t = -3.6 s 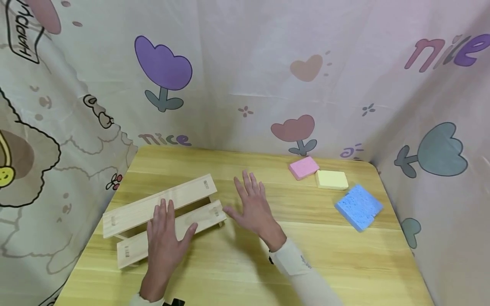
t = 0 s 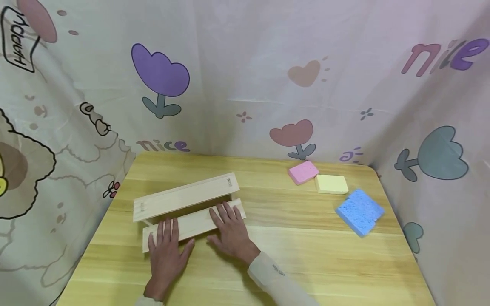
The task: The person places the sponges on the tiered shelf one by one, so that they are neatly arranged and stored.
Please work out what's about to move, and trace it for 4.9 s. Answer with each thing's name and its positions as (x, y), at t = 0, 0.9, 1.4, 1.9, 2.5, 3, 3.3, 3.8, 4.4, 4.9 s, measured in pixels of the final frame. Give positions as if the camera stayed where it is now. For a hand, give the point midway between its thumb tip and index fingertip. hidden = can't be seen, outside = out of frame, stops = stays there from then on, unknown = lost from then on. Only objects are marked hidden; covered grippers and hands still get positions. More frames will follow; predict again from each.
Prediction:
wooden two-tier shelf: (189, 209) (224, 194) (239, 193) (250, 192) stops
right hand: (203, 225) (232, 214) unknown

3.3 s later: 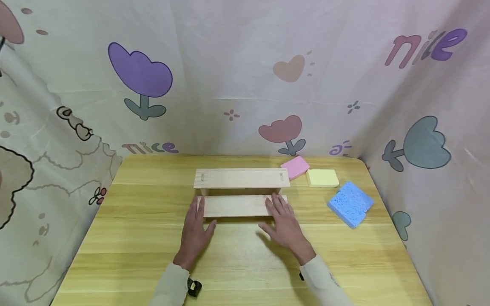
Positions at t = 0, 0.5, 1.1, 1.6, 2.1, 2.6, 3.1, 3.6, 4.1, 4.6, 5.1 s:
blue sponge: (345, 209) (345, 209) (345, 209) (345, 209) (345, 209) (344, 210) (343, 210) (342, 210) (339, 208) (334, 203) (326, 193)
right hand: (259, 213) (292, 211) (329, 207) (343, 212) (343, 215) (344, 216) (343, 217) (342, 217) (340, 215) (335, 208) (329, 197)

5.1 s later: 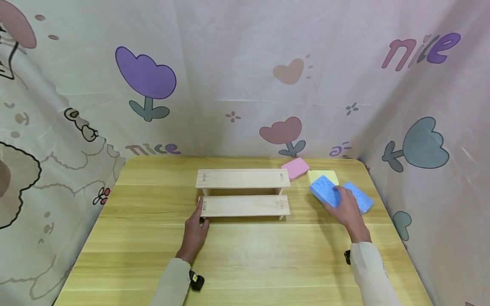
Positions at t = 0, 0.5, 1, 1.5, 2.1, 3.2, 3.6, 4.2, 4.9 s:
blue sponge: (325, 191) (314, 183) (297, 174) (271, 169) (247, 169) (223, 172) (220, 174) stops
right hand: (328, 197) (316, 187) (299, 179) (272, 174) (247, 174) (222, 176) (219, 178) stops

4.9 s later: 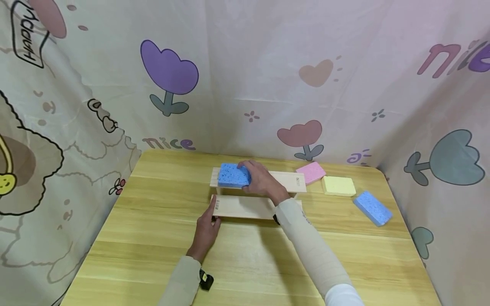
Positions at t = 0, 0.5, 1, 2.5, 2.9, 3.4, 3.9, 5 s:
right hand: (234, 180) (240, 179) (261, 181) (324, 187) (331, 187) stops

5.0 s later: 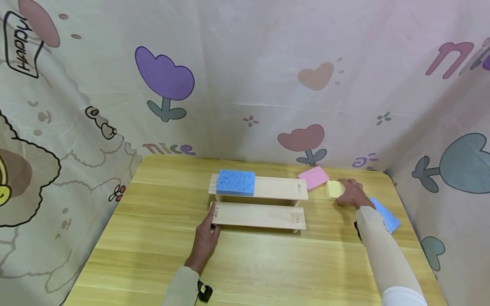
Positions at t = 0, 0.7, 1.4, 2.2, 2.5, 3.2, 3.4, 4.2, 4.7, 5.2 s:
yellow sponge: (336, 189) (337, 190) (342, 188) (342, 181) (338, 177) (323, 172) (317, 172) (296, 175) (285, 178) (275, 181)
right hand: (337, 192) (337, 193) (342, 190) (341, 182) (335, 178) (319, 173) (312, 173) (291, 175) (278, 180) (270, 183)

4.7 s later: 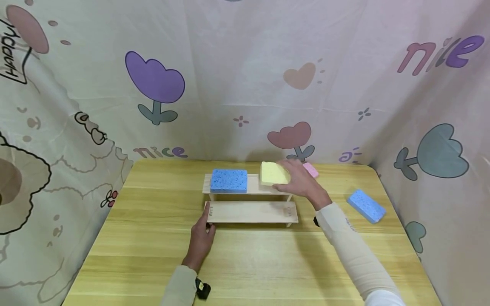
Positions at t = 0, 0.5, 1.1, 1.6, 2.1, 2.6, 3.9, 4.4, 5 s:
yellow sponge: (276, 173) (267, 177) (263, 180) stops
right hand: (270, 176) (262, 179) (257, 182) unknown

